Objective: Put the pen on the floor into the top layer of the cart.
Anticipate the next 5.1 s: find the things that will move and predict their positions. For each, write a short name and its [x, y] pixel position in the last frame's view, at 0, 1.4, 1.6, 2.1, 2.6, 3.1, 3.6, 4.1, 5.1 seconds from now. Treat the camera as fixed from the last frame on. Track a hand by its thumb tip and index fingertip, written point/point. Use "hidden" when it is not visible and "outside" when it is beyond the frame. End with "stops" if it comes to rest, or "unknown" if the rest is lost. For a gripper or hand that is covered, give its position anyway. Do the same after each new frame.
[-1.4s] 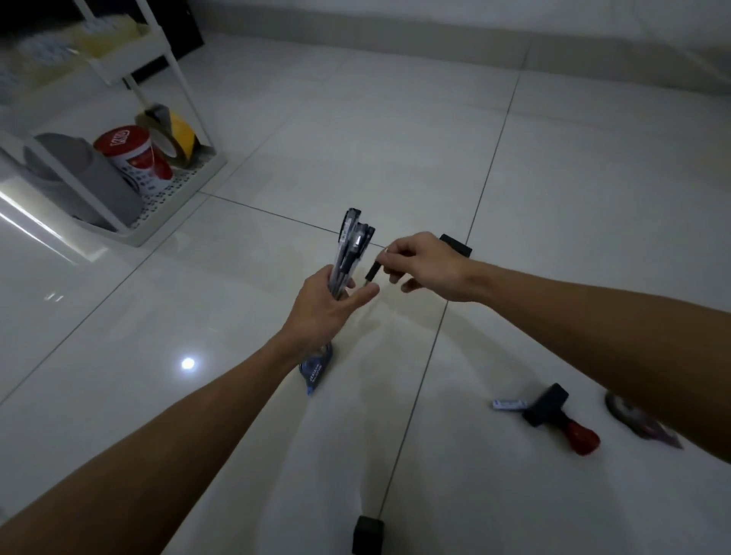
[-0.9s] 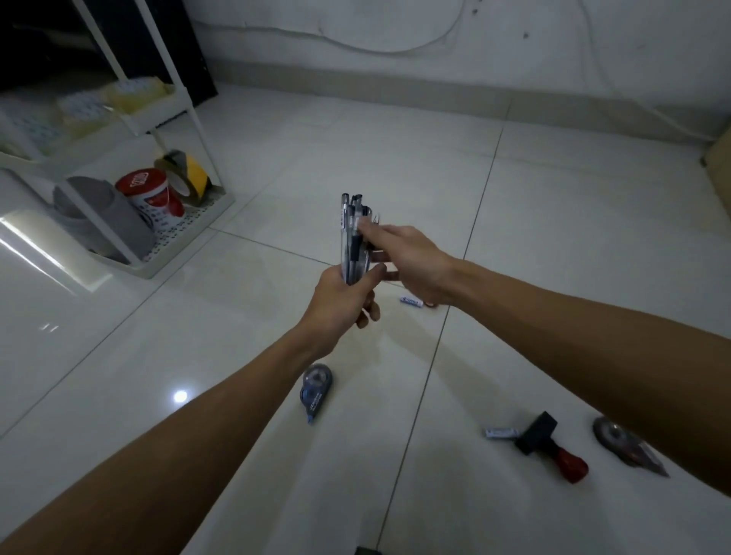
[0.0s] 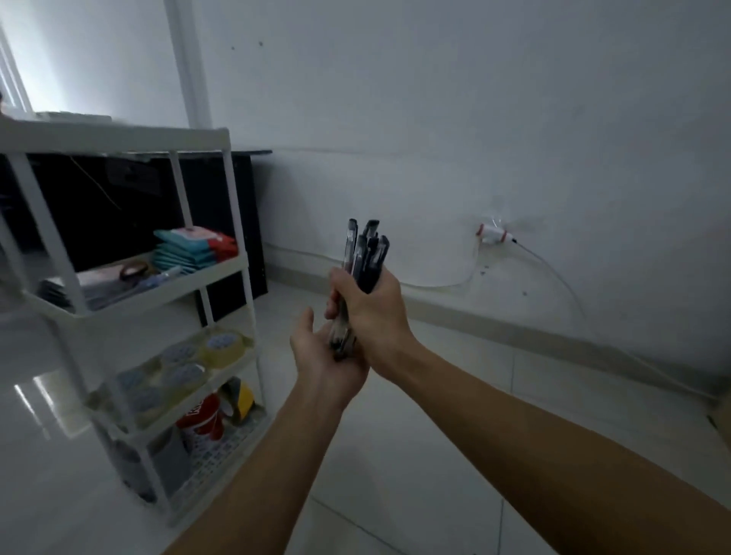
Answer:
bunch of black pens: [359, 280] outside outside outside [138, 5] [151, 52] [162, 47] [163, 54] [169, 34]
bunch of colored highlighters: hidden [158, 100] [154, 107] [156, 113] [158, 120] [155, 128] [157, 127] [161, 127] [165, 146]
left hand: [314, 305]/[359, 294] [162, 85]/[161, 99] [156, 91]/[153, 114] [197, 98]/[172, 110] [183, 115]/[154, 123] [151, 115]/[117, 120] [148, 119]/[130, 119] [150, 123]/[133, 120] [149, 135]/[127, 130]
right hand: [334, 273]/[342, 282] [203, 68]/[208, 75] [175, 71]/[184, 71] [139, 55]/[141, 51] [149, 95]/[168, 105] [161, 134]/[173, 122] [172, 120]/[185, 108] [182, 109]/[184, 104] [137, 137]/[141, 140]

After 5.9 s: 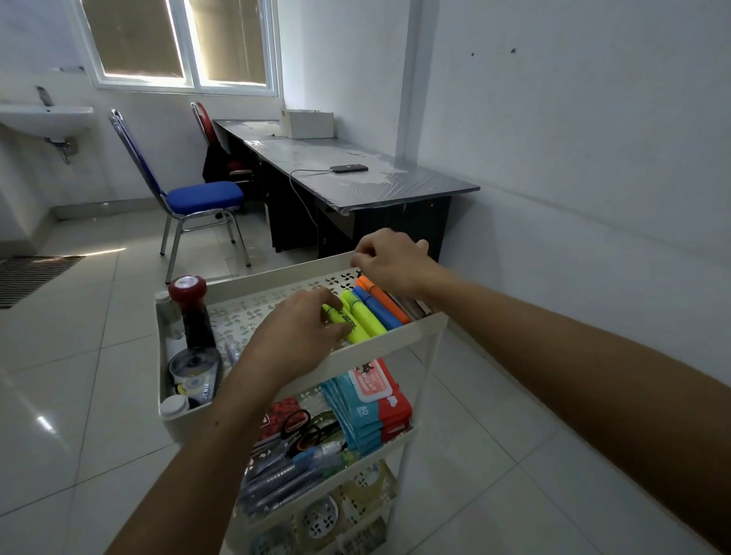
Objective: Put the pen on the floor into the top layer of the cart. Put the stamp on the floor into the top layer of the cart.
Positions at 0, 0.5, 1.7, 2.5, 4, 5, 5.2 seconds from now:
left hand: [352, 320]/[343, 300] [339, 298]/[327, 288] outside outside outside outside outside
right hand: [355, 248]/[351, 262] [393, 251]/[391, 262] outside outside outside outside outside

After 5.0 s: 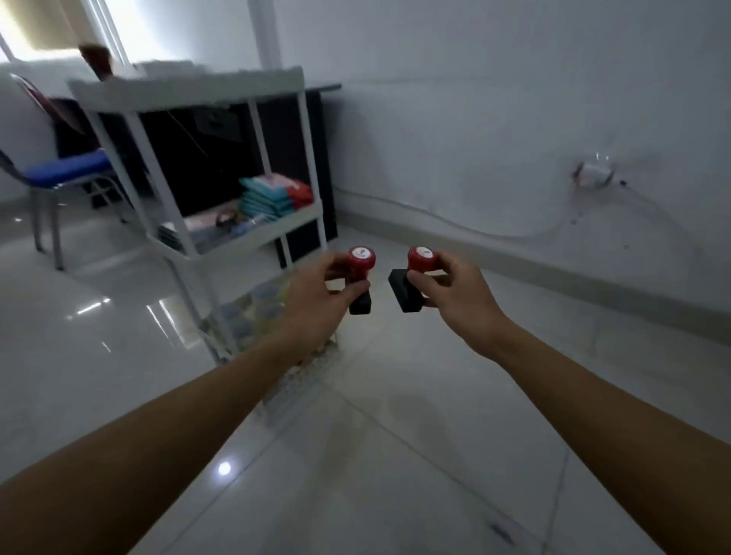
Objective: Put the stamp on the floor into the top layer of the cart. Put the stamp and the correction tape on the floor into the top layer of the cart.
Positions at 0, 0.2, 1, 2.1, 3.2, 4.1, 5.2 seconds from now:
red-handled black stamp: [413, 278] [387, 176] outside [154, 60] [138, 65] [138, 65] hidden
red-handled black stamp: [360, 279] [329, 181] outside [120, 54] [113, 62] [113, 62] hidden
left hand: [365, 281]/[360, 261] [337, 193]/[330, 171] [198, 28]/outside [128, 63]/[123, 54] [146, 61]/[125, 37] [324, 209]/[324, 206] outside
right hand: [411, 271]/[410, 256] [383, 176]/[384, 164] outside [149, 67]/[155, 51] [168, 50]/[164, 42] [427, 227]/[412, 213] outside

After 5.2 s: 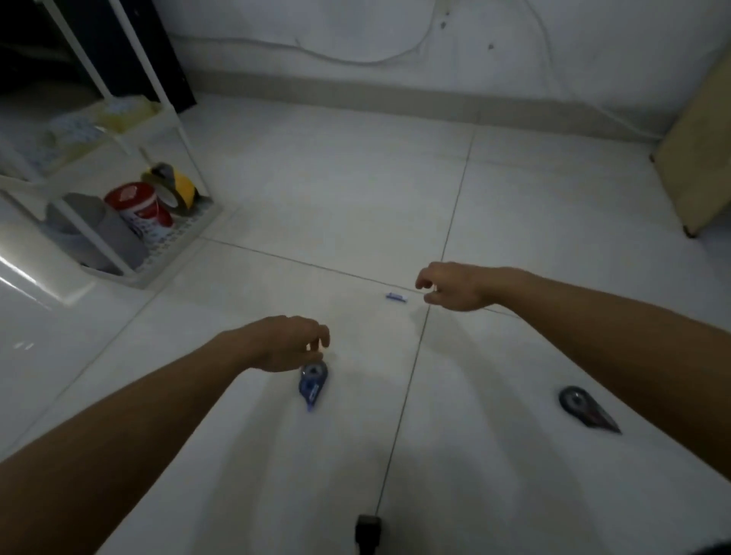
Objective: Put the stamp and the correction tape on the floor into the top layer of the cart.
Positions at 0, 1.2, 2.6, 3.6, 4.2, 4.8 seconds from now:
red-handled black stamp: [367, 539] [390, 486] [403, 330] [346, 223] outside outside
blue correction tape: [312, 382] [312, 382] [316, 396] [263, 232] outside outside
left hand: [322, 355]/[325, 347] [378, 478]/[390, 450] [299, 418]/[327, 366] [277, 235]/[260, 239] outside unknown
right hand: [425, 296]/[421, 287] [434, 312]/[427, 304] [412, 333]/[399, 318] [351, 226]/[352, 205] outside outside

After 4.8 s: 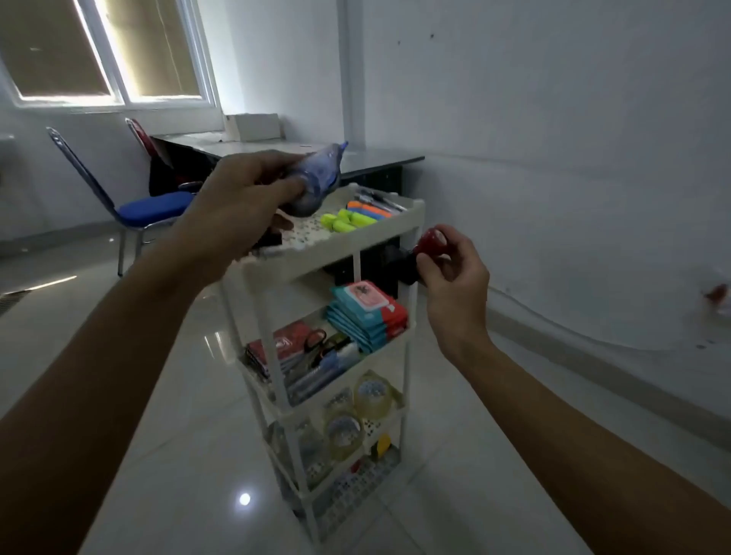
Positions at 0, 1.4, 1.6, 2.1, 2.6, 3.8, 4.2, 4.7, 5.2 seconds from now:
red-handled black stamp: [416, 256] [283, 210] stops
blue correction tape: [313, 180] [231, 181] [229, 180] [247, 196] [257, 209] [293, 219] [282, 226] [276, 239] hidden
small blue and white refill tube: hidden [284, 244] [284, 244] [285, 239] [298, 215] hidden hidden hidden hidden
left hand: [301, 179]/[316, 162] [220, 176]/[240, 169] [219, 174]/[241, 169] [245, 186]/[253, 178] [263, 203]/[270, 190] [257, 240]/[264, 240] [257, 250]/[266, 250] [265, 236]/[247, 257] [351, 308]/[343, 307]
right hand: [422, 259]/[432, 229] [282, 210]/[283, 194] [296, 206]/[292, 191] [290, 245]/[301, 241] [291, 219]/[309, 210] [283, 203]/[278, 198] [288, 215]/[303, 219] [276, 221]/[283, 248] [398, 279]/[388, 288]

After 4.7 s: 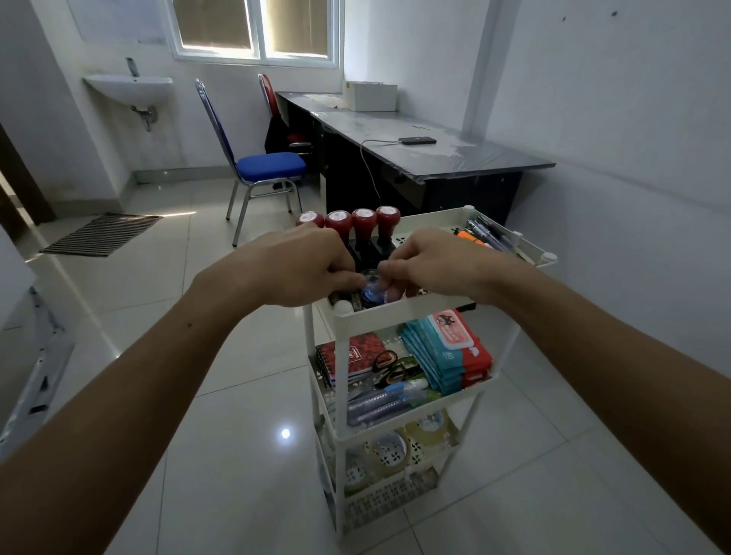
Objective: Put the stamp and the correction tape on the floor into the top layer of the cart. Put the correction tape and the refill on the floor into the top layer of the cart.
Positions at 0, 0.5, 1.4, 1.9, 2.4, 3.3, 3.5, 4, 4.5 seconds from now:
left hand: [365, 279]/[341, 293] [453, 454]/[440, 431] outside outside outside outside outside outside outside
right hand: [380, 261]/[379, 292] [514, 401]/[497, 402] outside outside outside outside outside outside outside

